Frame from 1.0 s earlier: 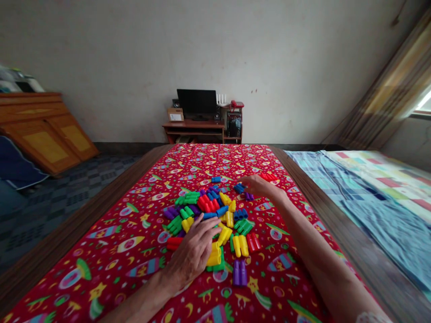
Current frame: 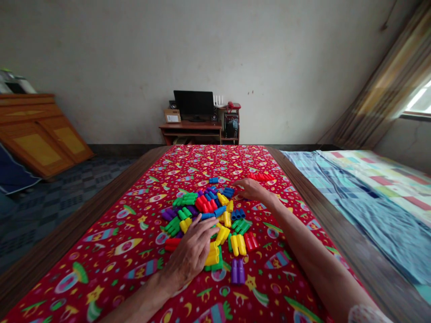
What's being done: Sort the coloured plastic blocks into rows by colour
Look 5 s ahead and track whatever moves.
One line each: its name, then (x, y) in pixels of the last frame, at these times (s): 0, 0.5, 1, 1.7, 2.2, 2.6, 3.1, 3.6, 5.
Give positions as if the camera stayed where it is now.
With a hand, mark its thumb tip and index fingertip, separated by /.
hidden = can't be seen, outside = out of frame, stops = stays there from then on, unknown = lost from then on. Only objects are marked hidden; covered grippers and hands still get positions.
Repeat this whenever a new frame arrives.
blue plastic block: (229, 192) (236, 185) (255, 193) (253, 194) (253, 194) (254, 193) (253, 187) stops
purple plastic block: (247, 196) (247, 196) (247, 196) (251, 188) (261, 201) (261, 213) (261, 213) (260, 203) (255, 200)
blue plastic block: (238, 214) (238, 214) (238, 214) (238, 214) (238, 214) (238, 214) (238, 214) (238, 214) (260, 186)
right hand: (239, 194)/(232, 187) (238, 189)/(233, 189) (258, 198)/(252, 193) (253, 192)/(247, 188) (265, 205)/(258, 202) (257, 198)/(251, 192) (256, 191)/(251, 183) (258, 210)/(257, 207) (258, 196)/(251, 190)

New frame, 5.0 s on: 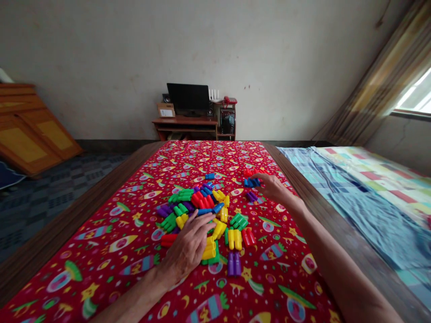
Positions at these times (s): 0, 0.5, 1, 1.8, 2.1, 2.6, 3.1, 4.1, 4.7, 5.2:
blue plastic block: (218, 207) (218, 207) (218, 207) (224, 203) (227, 202) (269, 182) stops
yellow plastic block: (219, 196) (219, 196) (219, 196) (219, 196) (219, 196) (219, 196) (219, 196) (220, 198) (256, 213) (253, 209)
left hand: (206, 234)/(217, 228) (205, 234)/(217, 228) (206, 234)/(217, 228) (206, 235)/(218, 225) (205, 234)/(218, 227) (206, 235)/(217, 228) (206, 235)/(217, 228) (200, 224)/(211, 217) stops
right hand: (254, 191)/(247, 186) (263, 188)/(256, 180) (258, 200)/(248, 193) (215, 213)/(216, 211) (229, 204)/(223, 200) (271, 187)/(265, 177) (264, 181)/(259, 176) (224, 201)/(220, 200) (255, 209)/(252, 210) (255, 213)/(249, 207)

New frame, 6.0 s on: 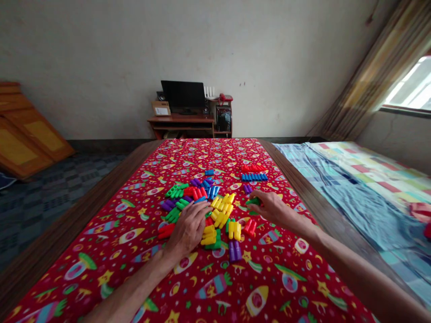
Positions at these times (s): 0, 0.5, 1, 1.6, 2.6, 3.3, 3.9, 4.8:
yellow plastic block: (252, 201) (253, 202) (253, 202) (253, 202) (253, 202) (253, 201) (273, 187) (272, 187)
green plastic block: (253, 203) (272, 230) (272, 209) (272, 188) (278, 204) (280, 212) (282, 219) (282, 219)
right hand: (250, 207)/(250, 207) (279, 222)/(276, 221) unknown

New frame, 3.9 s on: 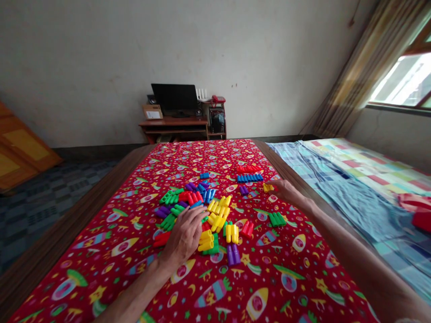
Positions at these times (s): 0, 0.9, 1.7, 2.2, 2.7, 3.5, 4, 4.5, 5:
purple plastic block: (244, 190) (245, 193) (271, 199) stops
yellow plastic block: (226, 201) (226, 201) (226, 201) (223, 202) (221, 203) (232, 198) (226, 207) (218, 208) (247, 194)
yellow plastic block: hidden hidden hidden hidden (211, 231) (211, 231) (212, 231) (193, 213) (196, 211)
left hand: (199, 222)/(210, 215) (199, 223)/(210, 215) (199, 222)/(210, 215) (205, 226)/(212, 215) (199, 219)/(205, 219) (202, 226)/(213, 221) (201, 226)/(212, 218) (200, 215)/(199, 205) (195, 217)/(199, 203)
right hand: (269, 191)/(264, 186) (245, 198)/(242, 200) (262, 202)/(259, 202) (216, 217)/(207, 218) (227, 207)/(220, 208) (233, 196)/(231, 200) (225, 213)/(217, 202) (217, 214)/(213, 209) (246, 193)/(246, 188)

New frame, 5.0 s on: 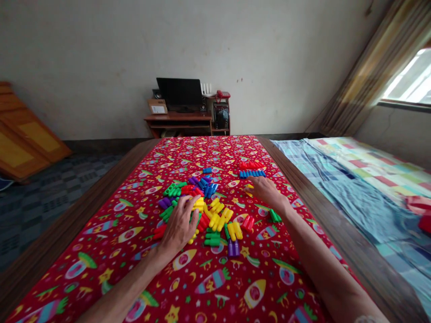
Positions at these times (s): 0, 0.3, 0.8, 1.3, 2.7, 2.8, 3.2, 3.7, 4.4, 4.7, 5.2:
yellow plastic block: (249, 189) (249, 190) (256, 184) stops
yellow plastic block: (198, 204) (198, 204) (199, 204) (211, 209) (261, 181) stops
yellow plastic block: (217, 206) (217, 206) (217, 206) (217, 206) (217, 206) (217, 206) (217, 206) (219, 204) (228, 198) (255, 173) (270, 180)
left hand: (197, 209)/(201, 197) (196, 210)/(201, 196) (196, 210)/(202, 197) (204, 212)/(202, 207) (192, 206)/(197, 204) (191, 205)/(196, 204) (205, 217)/(212, 212) (209, 222)/(212, 219) stops
right hand: (248, 189)/(248, 184) (251, 194)/(246, 191) (254, 187)/(255, 184) (213, 211)/(209, 206) (261, 185)/(255, 178) (262, 184)/(256, 177) (235, 197)/(231, 195) (221, 209)/(221, 207) (228, 203)/(227, 201) (254, 179)/(248, 173) (273, 183)/(264, 178)

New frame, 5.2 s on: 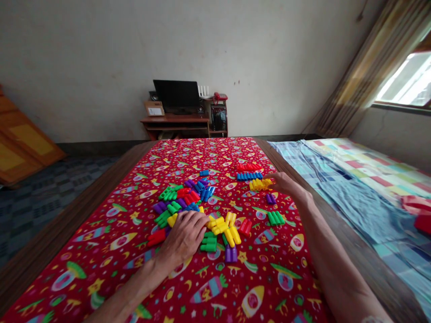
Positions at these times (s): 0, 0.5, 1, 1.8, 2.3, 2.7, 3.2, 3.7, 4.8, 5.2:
yellow plastic block: (230, 219) (230, 219) (222, 206) (226, 197) (238, 187) stops
red plastic block: (246, 227) (246, 227) (246, 227) (246, 227) (246, 227) (242, 232) (248, 166) (247, 163) (242, 167) (239, 168)
left hand: (204, 227)/(210, 222) (205, 226)/(211, 223) (207, 226)/(207, 227) (205, 226)/(211, 221) (206, 227)/(212, 221) (208, 232)/(217, 220) (224, 249)/(232, 241) (219, 249)/(232, 240) (222, 250)/(233, 240) (224, 250)/(232, 239)
right hand: (271, 185)/(261, 180) (256, 182)/(251, 182) (223, 214)/(221, 214) (232, 202)/(223, 202) (242, 190)/(239, 191) (246, 231)/(242, 229) (248, 172)/(242, 168) (249, 167)/(241, 161) unknown

